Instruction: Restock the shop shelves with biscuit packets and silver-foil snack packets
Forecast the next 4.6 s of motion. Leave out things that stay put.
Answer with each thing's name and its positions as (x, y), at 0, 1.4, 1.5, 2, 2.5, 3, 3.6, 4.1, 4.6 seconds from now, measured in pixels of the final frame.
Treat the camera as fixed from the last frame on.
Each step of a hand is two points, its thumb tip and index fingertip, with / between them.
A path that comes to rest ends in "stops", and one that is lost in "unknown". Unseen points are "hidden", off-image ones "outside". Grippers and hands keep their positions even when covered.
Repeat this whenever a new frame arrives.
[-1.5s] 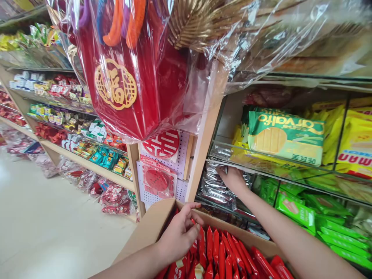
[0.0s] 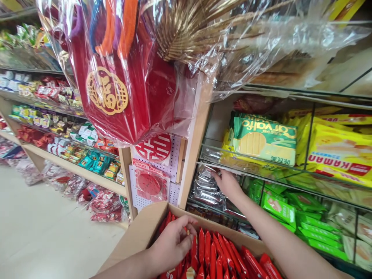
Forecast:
left hand: (193, 239)/(197, 228) (228, 199)/(219, 176) (225, 196)/(219, 175) (218, 204)/(213, 181) (223, 204)/(212, 178) (224, 206)/(214, 180) (211, 184)/(214, 168) (212, 180)/(220, 170) (207, 217)/(213, 196)

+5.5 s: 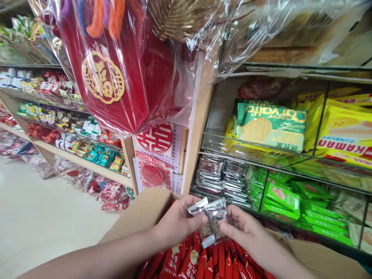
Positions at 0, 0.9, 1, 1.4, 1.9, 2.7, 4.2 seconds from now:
silver-foil snack packet: (217, 219) (211, 169) (209, 167) (209, 167) hidden hidden hidden
silver-foil snack packet: (202, 219) (191, 236) (193, 230) (219, 183) (212, 172) stops
left hand: (214, 218)/(206, 207) (195, 232)/(190, 226) (192, 225)/(189, 218) (203, 204)/(201, 191) (215, 199)/(215, 175) (218, 199)/(217, 173) (216, 205)/(218, 183)
right hand: (220, 223)/(218, 218) (214, 172)/(216, 160) (216, 177)/(217, 169) (219, 190)/(219, 183) (220, 178)/(228, 170) (240, 172)/(234, 169) (238, 173)/(231, 166)

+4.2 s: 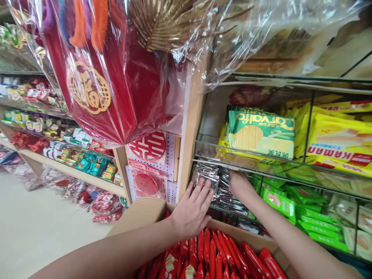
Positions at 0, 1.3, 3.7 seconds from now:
silver-foil snack packet: hidden (222, 237) (212, 189)
left hand: (212, 215)/(214, 191) (220, 235)/(209, 204) (207, 214)/(216, 195)
right hand: (233, 179)/(227, 172) (224, 245)/(225, 239) (230, 189)/(230, 183)

